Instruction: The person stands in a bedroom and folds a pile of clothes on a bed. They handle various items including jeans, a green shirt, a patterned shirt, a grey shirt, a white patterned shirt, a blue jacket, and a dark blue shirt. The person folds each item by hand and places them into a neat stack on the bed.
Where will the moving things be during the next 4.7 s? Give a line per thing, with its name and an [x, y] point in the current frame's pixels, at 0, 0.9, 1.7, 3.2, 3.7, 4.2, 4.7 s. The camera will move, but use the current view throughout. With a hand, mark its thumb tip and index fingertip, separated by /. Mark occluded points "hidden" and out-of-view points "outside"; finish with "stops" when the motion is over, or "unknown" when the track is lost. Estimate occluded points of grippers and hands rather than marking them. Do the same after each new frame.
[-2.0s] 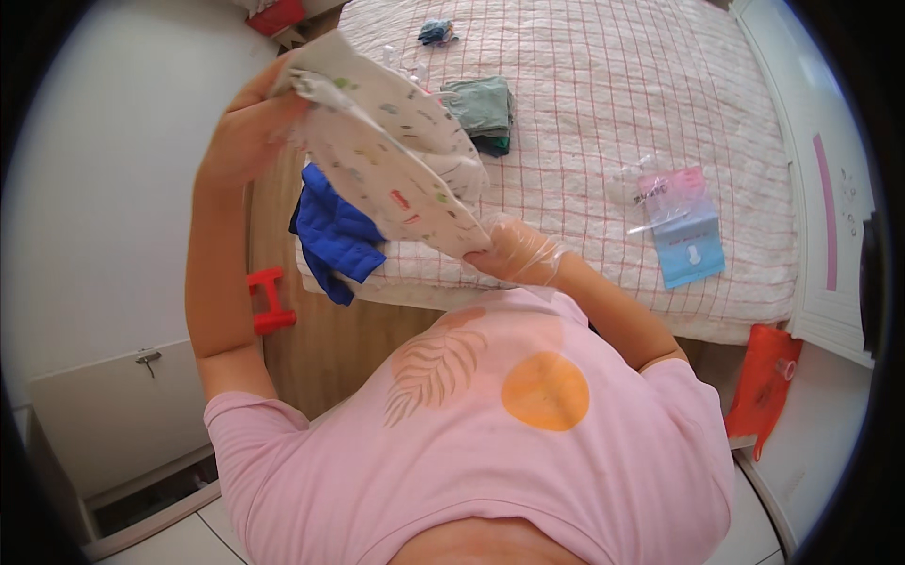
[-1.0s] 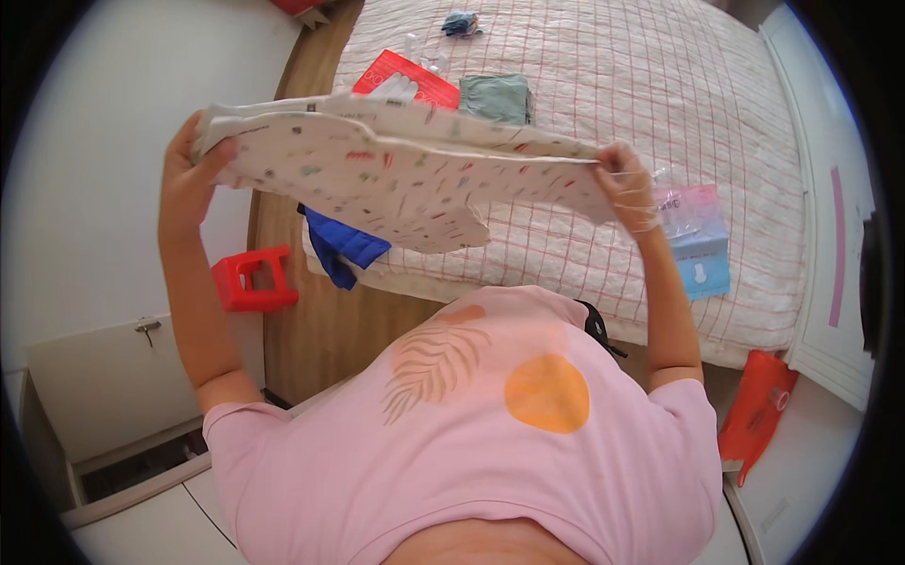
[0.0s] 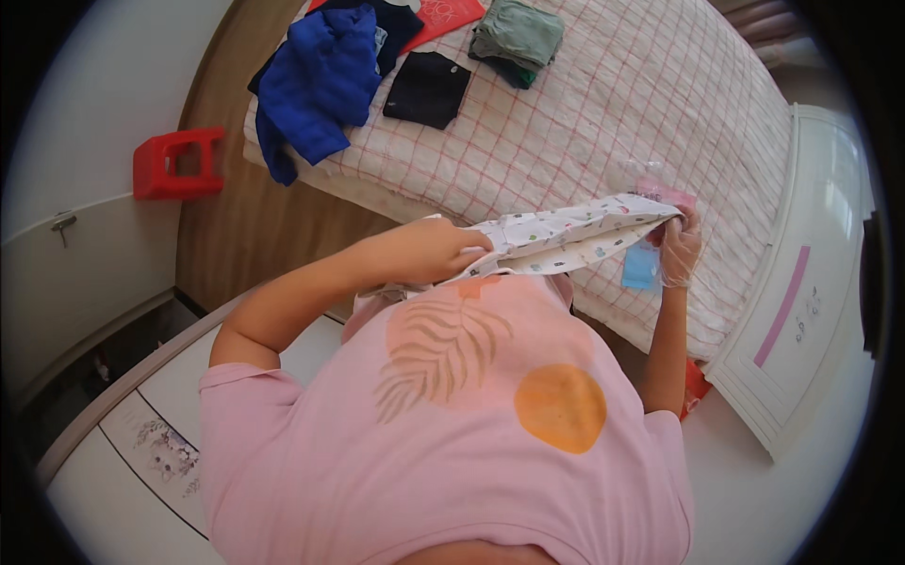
white patterned shirt: [552, 237] [442, 239] [458, 248] [459, 238] [459, 236] [492, 233] [503, 155]
left hand: [471, 256]/[480, 251] [348, 236]/[367, 230] [421, 216]/[428, 204] [391, 262]/[415, 238] [397, 241]/[412, 237] [453, 253]/[464, 219] [436, 126]/[451, 114]
right hand: [673, 213]/[672, 204] [354, 263]/[342, 255] [443, 282]/[425, 280] [503, 271]/[490, 253] [501, 231]/[497, 228] [488, 206]/[473, 219] [543, 165]/[525, 166]

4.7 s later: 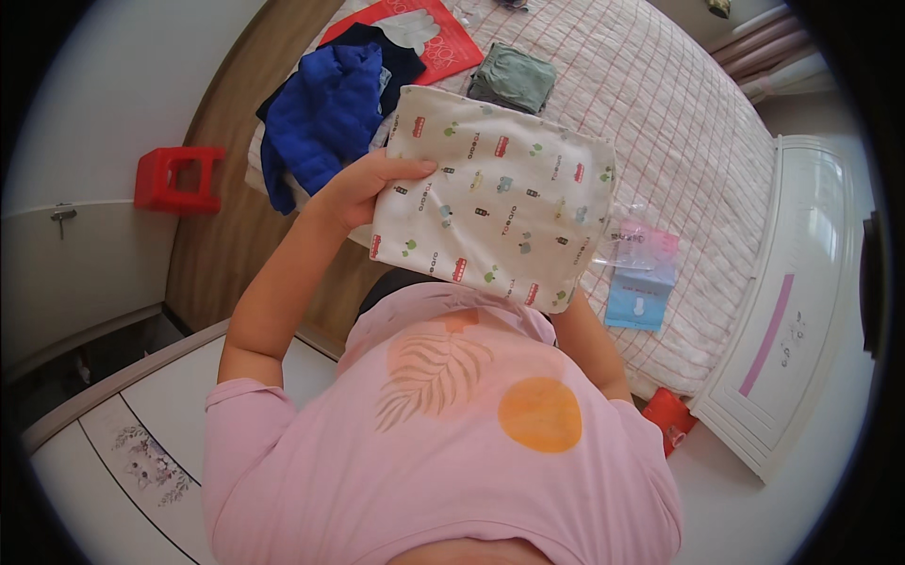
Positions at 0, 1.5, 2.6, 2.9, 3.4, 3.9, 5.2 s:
white patterned shirt: [493, 198] [474, 211] [450, 203] [400, 195] stops
blue puffer jacket: [322, 116] [322, 116] [322, 116] [322, 116] [321, 107] [306, 142] [381, 364]
left hand: [433, 165]/[447, 155] [475, 165]/[468, 163] [414, 203]/[425, 197] [368, 196]/[356, 193] [339, 129]/[328, 126] [286, 224]/[300, 213] [313, 325]/[289, 331]
right hand: [530, 207]/[513, 207] [493, 202]/[486, 192] [494, 223]/[490, 208] [468, 235]/[473, 221] [443, 220]/[446, 217] [346, 108]/[347, 117] [481, 386]/[516, 319]

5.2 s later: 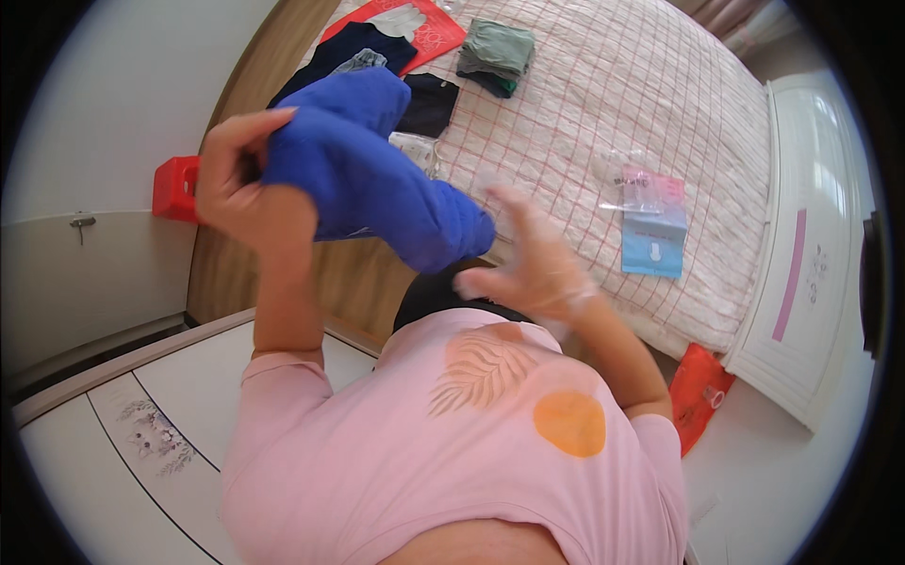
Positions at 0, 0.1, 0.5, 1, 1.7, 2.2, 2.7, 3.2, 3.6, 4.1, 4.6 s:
blue puffer jacket: [361, 172] [442, 204] [642, 348] [721, 325] [620, 244] [587, 168] [555, 172] [552, 162] [549, 165] [551, 152] [559, 134]
left hand: [301, 120]/[280, 114] [406, 132]/[396, 114] [560, 264]/[582, 211] [681, 189]/[704, 166] [522, 192]/[550, 177] [560, 57]/[559, 43] [453, 180]/[444, 170] [433, 137]/[422, 127] [448, 169]/[424, 160] [407, 145]/[404, 147] [430, 80]/[427, 78]
right hand: [482, 264]/[504, 183] [455, 279]/[479, 210] [730, 301]/[720, 277] [821, 363]/[824, 335] [680, 295]/[700, 261] [684, 140]/[685, 131] [565, 221]/[571, 218] [564, 176]/[570, 180] [531, 192]/[529, 177] [533, 184]/[532, 175] [511, 140]/[514, 124]

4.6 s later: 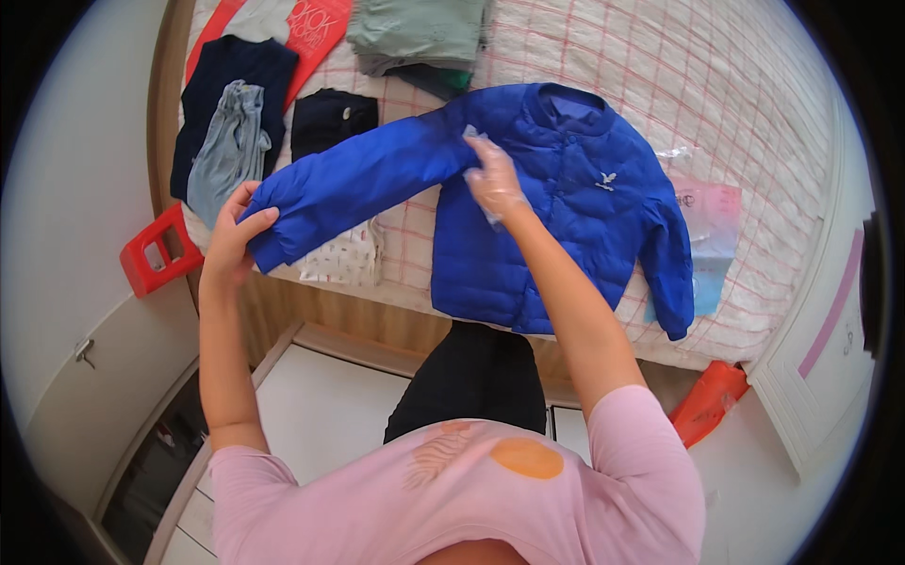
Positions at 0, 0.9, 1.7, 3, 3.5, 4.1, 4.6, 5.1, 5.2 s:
blue puffer jacket: [544, 209] [551, 220] [544, 220] [548, 211] [540, 216] [533, 213] [534, 228] [526, 281] [521, 279]
left hand: [277, 215]/[278, 190] [465, 179]/[440, 160] [599, 189]/[622, 173] [449, 121]/[462, 121] [519, 171]/[536, 154] [494, 307]/[510, 285] [493, 304]/[513, 283] [510, 318]/[532, 310] [512, 312]/[522, 304]
right hand: [468, 174]/[467, 141] [644, 125]/[642, 99] [669, 292]/[645, 285] [522, 199]/[516, 178] [571, 179]/[570, 159] [539, 305]/[535, 279] [536, 304]/[526, 282] [528, 369]/[514, 346] [533, 353]/[518, 328]

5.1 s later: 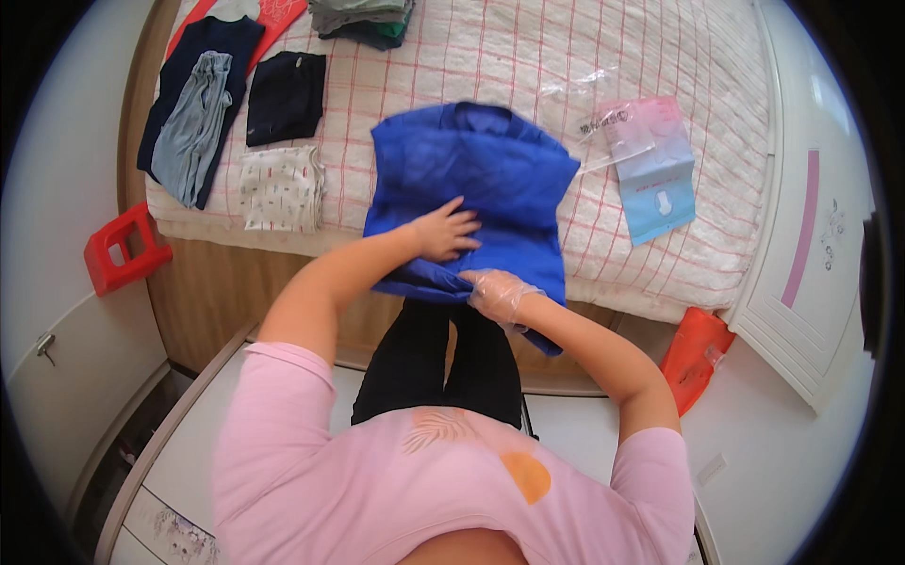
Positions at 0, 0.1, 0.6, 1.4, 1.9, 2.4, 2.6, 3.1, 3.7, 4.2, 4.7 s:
blue puffer jacket: [471, 205] [467, 207] [480, 179] [467, 256] [342, 338] [179, 258] [139, 209] [123, 185] [123, 192] [118, 119] [112, 44]
left hand: [458, 252]/[480, 243] [460, 245]/[471, 241] [451, 172]/[459, 144] [437, 270]/[444, 248] [294, 350]/[292, 325] [140, 344]/[138, 341] [133, 342]/[132, 339] [93, 307]/[93, 305] [66, 264]/[66, 261] [58, 189]/[58, 187] [68, 115]/[70, 112]
right hand: [479, 294]/[462, 272] [482, 274]/[465, 251] [485, 142]/[489, 119] [477, 276]/[471, 217] [326, 348]/[337, 331] [154, 250]/[167, 246] [118, 200]/[135, 194] [103, 158]/[126, 157] [85, 187]/[110, 182] [89, 104]/[106, 103] [96, 31]/[107, 29]

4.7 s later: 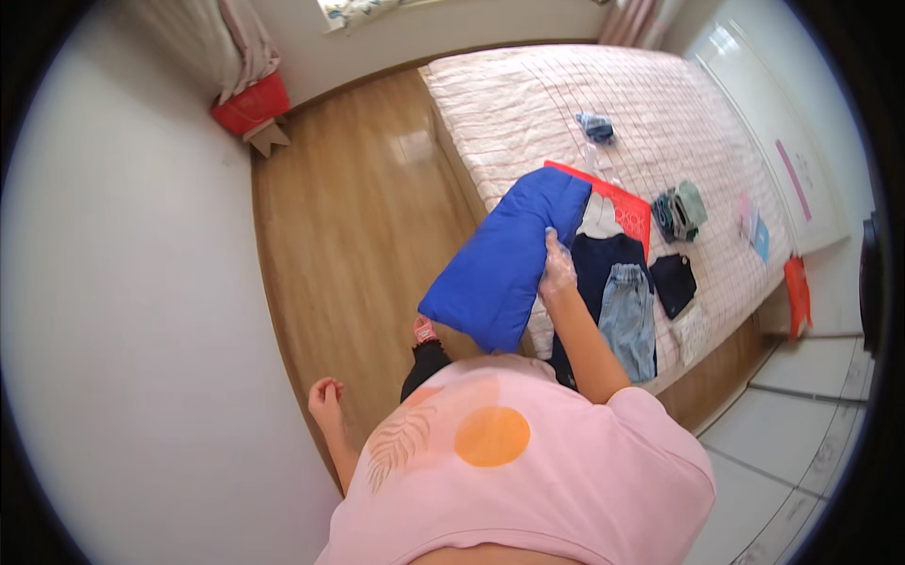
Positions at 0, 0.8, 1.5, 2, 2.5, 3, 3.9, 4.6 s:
blue puffer jacket: [506, 258] [514, 134] [501, 113] [513, 120] stops
light blue jeans: [628, 321] [628, 321] [628, 321] [628, 321] [644, 330] [638, 330] [653, 325] [653, 325]
navy quilted vest: [597, 275] [597, 275] [597, 275] [597, 275] [597, 275] [605, 286] [587, 228] [575, 231]
left hand: [329, 381]/[330, 377] [478, 137]/[489, 153] [465, 114]/[467, 117] [481, 160]/[480, 163] [513, 211]/[510, 214] [559, 249]/[550, 247] [525, 203]/[514, 193] [518, 215]/[515, 221]
right hand: [554, 228]/[541, 231] [496, 150]/[495, 148] [537, 252]/[540, 251] [588, 295]/[604, 302] [636, 330]/[640, 339] [615, 310]/[641, 306] [648, 337]/[662, 328] [578, 325]/[577, 325]

